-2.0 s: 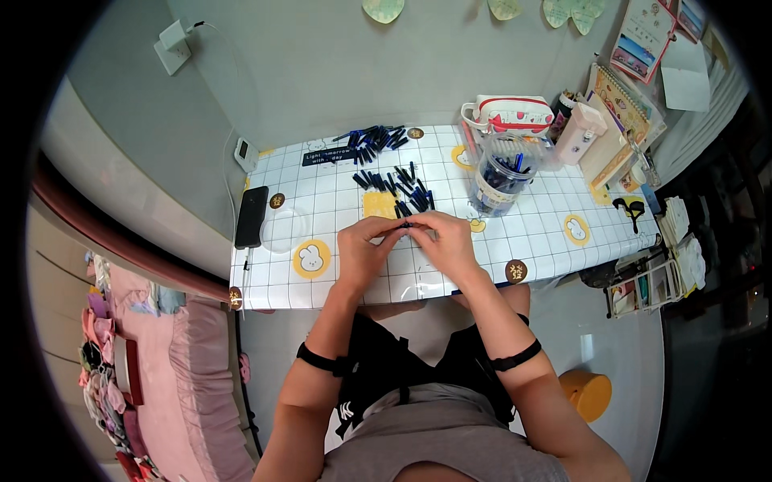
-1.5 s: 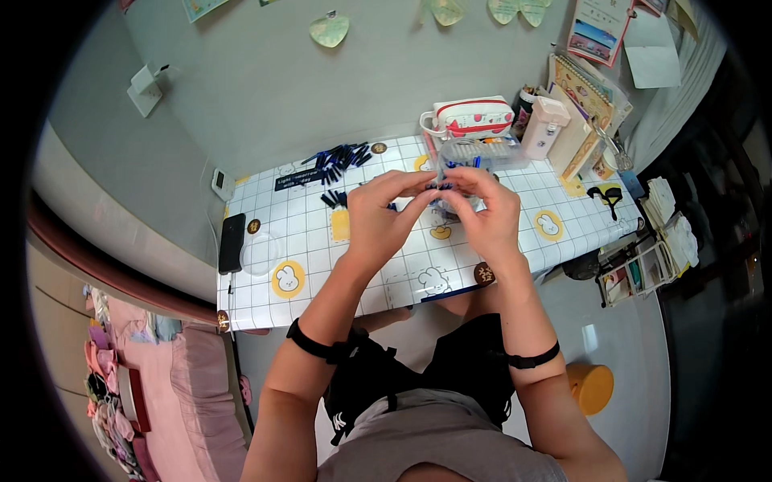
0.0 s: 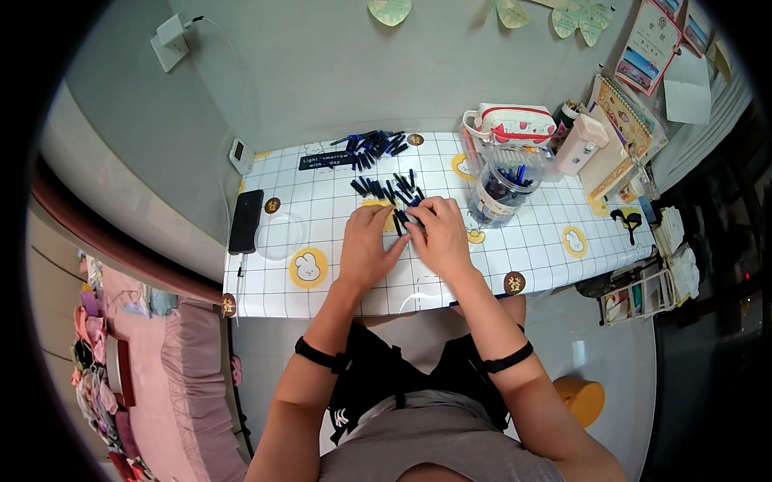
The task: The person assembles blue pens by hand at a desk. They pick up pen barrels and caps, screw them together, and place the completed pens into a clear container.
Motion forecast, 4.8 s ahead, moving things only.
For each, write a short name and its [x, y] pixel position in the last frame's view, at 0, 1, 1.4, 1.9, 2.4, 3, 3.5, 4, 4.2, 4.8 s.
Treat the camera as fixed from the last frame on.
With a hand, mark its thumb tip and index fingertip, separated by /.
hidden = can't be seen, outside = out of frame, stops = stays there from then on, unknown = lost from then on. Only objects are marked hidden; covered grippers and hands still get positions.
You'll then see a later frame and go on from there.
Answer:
left hand: [403, 238]/[390, 208] [384, 237]/[386, 221] [385, 229]/[378, 227] [387, 228]/[378, 222] [393, 233]/[393, 213] [384, 236]/[391, 224] [390, 241]/[390, 232] [394, 239]/[393, 233] [385, 230]/[383, 223] [386, 225]/[383, 215]
right hand: [412, 225]/[411, 212] [410, 228]/[405, 217] [412, 225]/[418, 221] [408, 229]/[412, 226] [428, 208]/[429, 202] [417, 202]/[423, 195] [413, 216]/[420, 210] [418, 216]/[416, 213] [408, 217]/[410, 210] [395, 221]/[398, 214]

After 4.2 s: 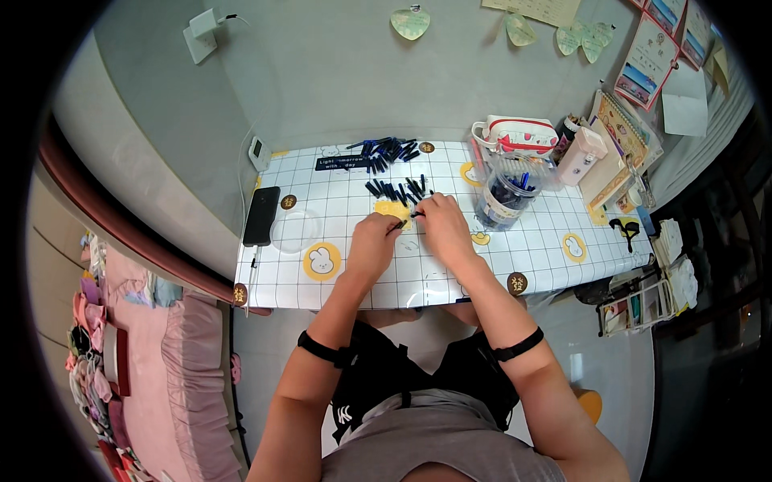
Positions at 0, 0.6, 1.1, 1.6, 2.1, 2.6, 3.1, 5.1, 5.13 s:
left hand: [397, 230]/[395, 224] [398, 225]/[396, 216] [399, 226]/[396, 216] [397, 226]/[397, 213] [399, 228]/[399, 218] [398, 229]/[398, 216] [398, 229]/[397, 218] [416, 209]/[423, 189] [416, 214]/[422, 192]
right hand: [419, 219]/[421, 213] [407, 222]/[410, 215] [406, 224]/[407, 215] [406, 227]/[403, 211] [407, 228]/[409, 217] [409, 230]/[406, 214] [406, 227]/[410, 216] [442, 215]/[441, 196] [440, 217]/[440, 197]

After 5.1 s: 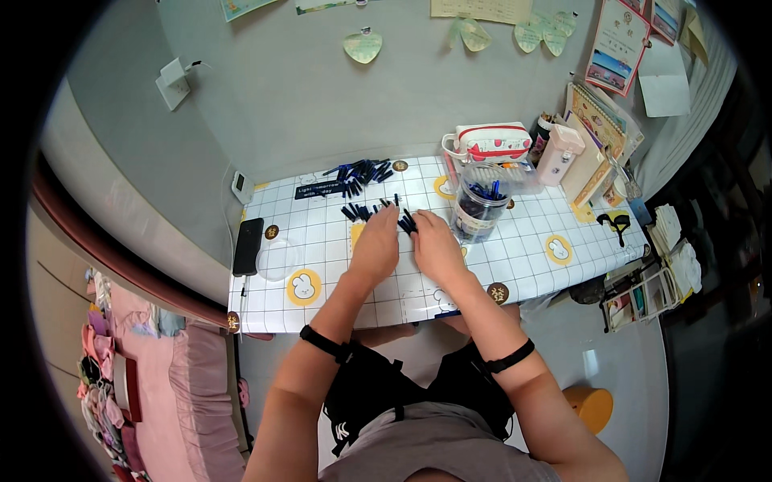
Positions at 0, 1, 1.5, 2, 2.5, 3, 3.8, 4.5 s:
bunch of blue pen parts: hidden [382, 245] [380, 244] [382, 244] [381, 244] [380, 253] [385, 249] [367, 252]
left hand: [392, 233]/[396, 211] [370, 256]/[371, 238] [369, 261]/[369, 248] [376, 265]/[384, 252] [374, 265]/[382, 251] [372, 262]/[373, 251] [372, 262]/[375, 252] [361, 262]/[355, 261]
right hand: [415, 234]/[413, 214] [394, 244]/[389, 234] [393, 242]/[396, 233] [401, 240]/[394, 227] [400, 229]/[398, 223] [382, 246]/[394, 241] [382, 257]/[384, 245] [399, 249]/[393, 238]

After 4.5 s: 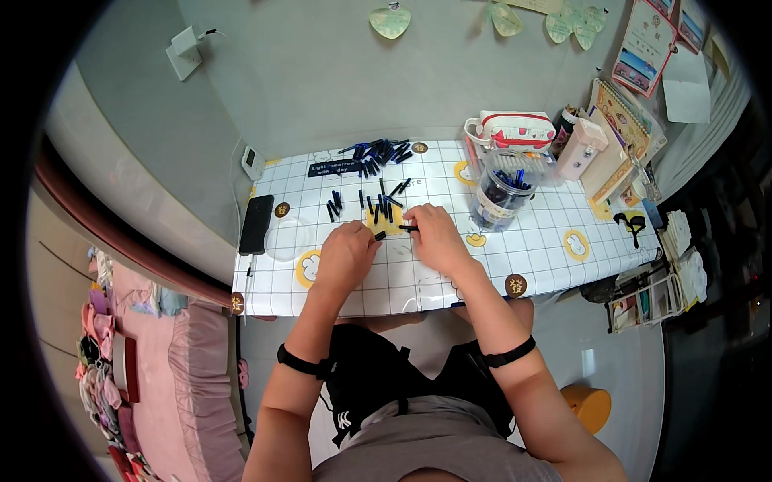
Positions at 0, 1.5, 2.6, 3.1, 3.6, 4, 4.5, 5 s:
bunch of blue pen parts: [381, 235] [392, 227] [391, 230] [393, 233] [392, 231] [421, 221] [515, 167] hidden
left hand: [375, 245]/[369, 243] [389, 234]/[387, 225] [388, 236]/[387, 226] [388, 239]/[385, 229] [389, 238]/[386, 228] [415, 228]/[416, 216] [505, 171]/[512, 156] [495, 158]/[498, 147]
right hand: [415, 234]/[409, 221] [397, 232]/[398, 220] [394, 236]/[393, 221] [393, 239]/[394, 227] [396, 235]/[395, 223] [426, 226]/[425, 213] [518, 172]/[519, 162] [521, 172]/[518, 160]

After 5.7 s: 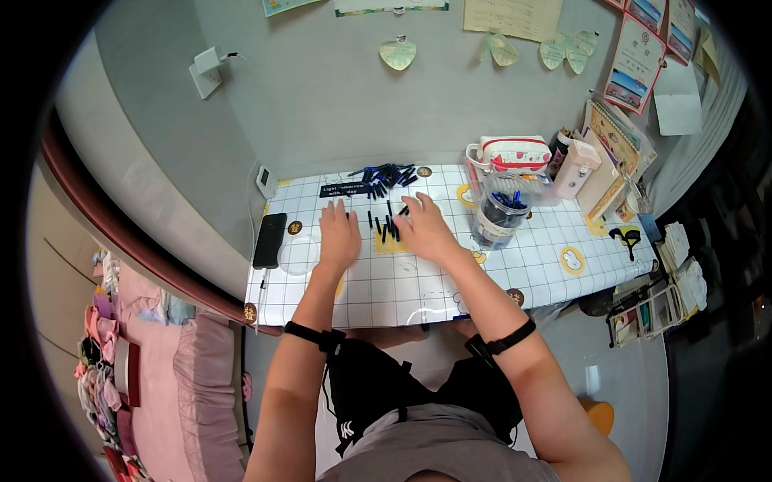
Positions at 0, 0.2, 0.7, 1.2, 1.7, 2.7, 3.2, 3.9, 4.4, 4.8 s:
pile of blue pen parts: [386, 225] [379, 224] [390, 236] [402, 250] [403, 249] [396, 250] [396, 249] hidden hidden [402, 243]
bunch of blue pen parts: hidden hidden hidden hidden hidden hidden [383, 265] [367, 255] [363, 266] [380, 252]
left hand: [352, 215]/[340, 201] [368, 224]/[360, 209] [391, 237]/[388, 220] [388, 270]/[391, 236] [387, 271]/[386, 244] [388, 277]/[384, 248] [384, 276]/[387, 251] [364, 264]/[366, 250] [355, 281]/[354, 270] [379, 261]/[376, 256]
right hand: [394, 221]/[404, 199] [381, 234]/[392, 202] [393, 257]/[381, 232] [411, 262]/[405, 230] [413, 264]/[413, 238] [403, 279]/[399, 258] [407, 270]/[398, 259] [391, 264]/[383, 262] [383, 260]/[380, 261] [405, 250]/[407, 242]

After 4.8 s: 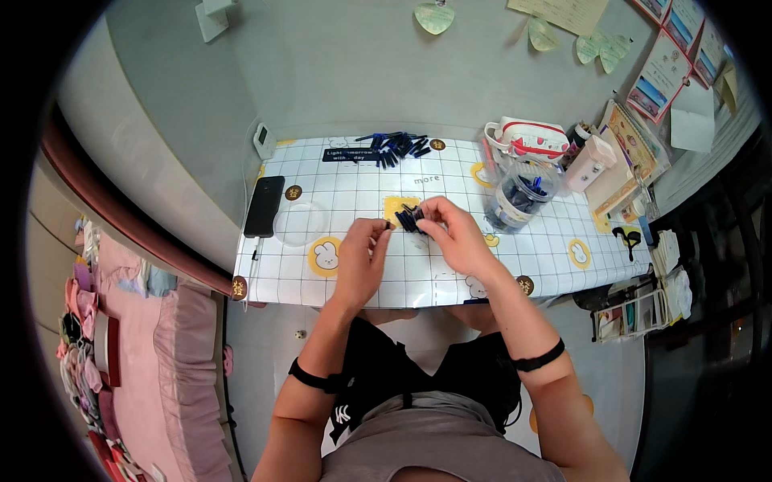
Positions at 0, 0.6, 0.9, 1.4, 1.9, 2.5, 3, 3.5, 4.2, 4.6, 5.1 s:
bunch of blue pen parts: [390, 225] [442, 256] [433, 254] [402, 239] [397, 235] [407, 232] [414, 238] stops
left hand: [388, 235]/[385, 229] [436, 265]/[438, 253] [429, 262]/[429, 247] [403, 248]/[399, 235] [398, 243]/[393, 234] [406, 241]/[402, 228] [408, 245]/[409, 233] stops
right hand: [419, 226]/[421, 216] [446, 264]/[446, 254] [438, 261]/[438, 250] [439, 236]/[439, 229] [436, 249]/[431, 237] [424, 235]/[426, 224] [419, 246]/[423, 235] [419, 246]/[421, 229] [420, 246]/[421, 235] stops

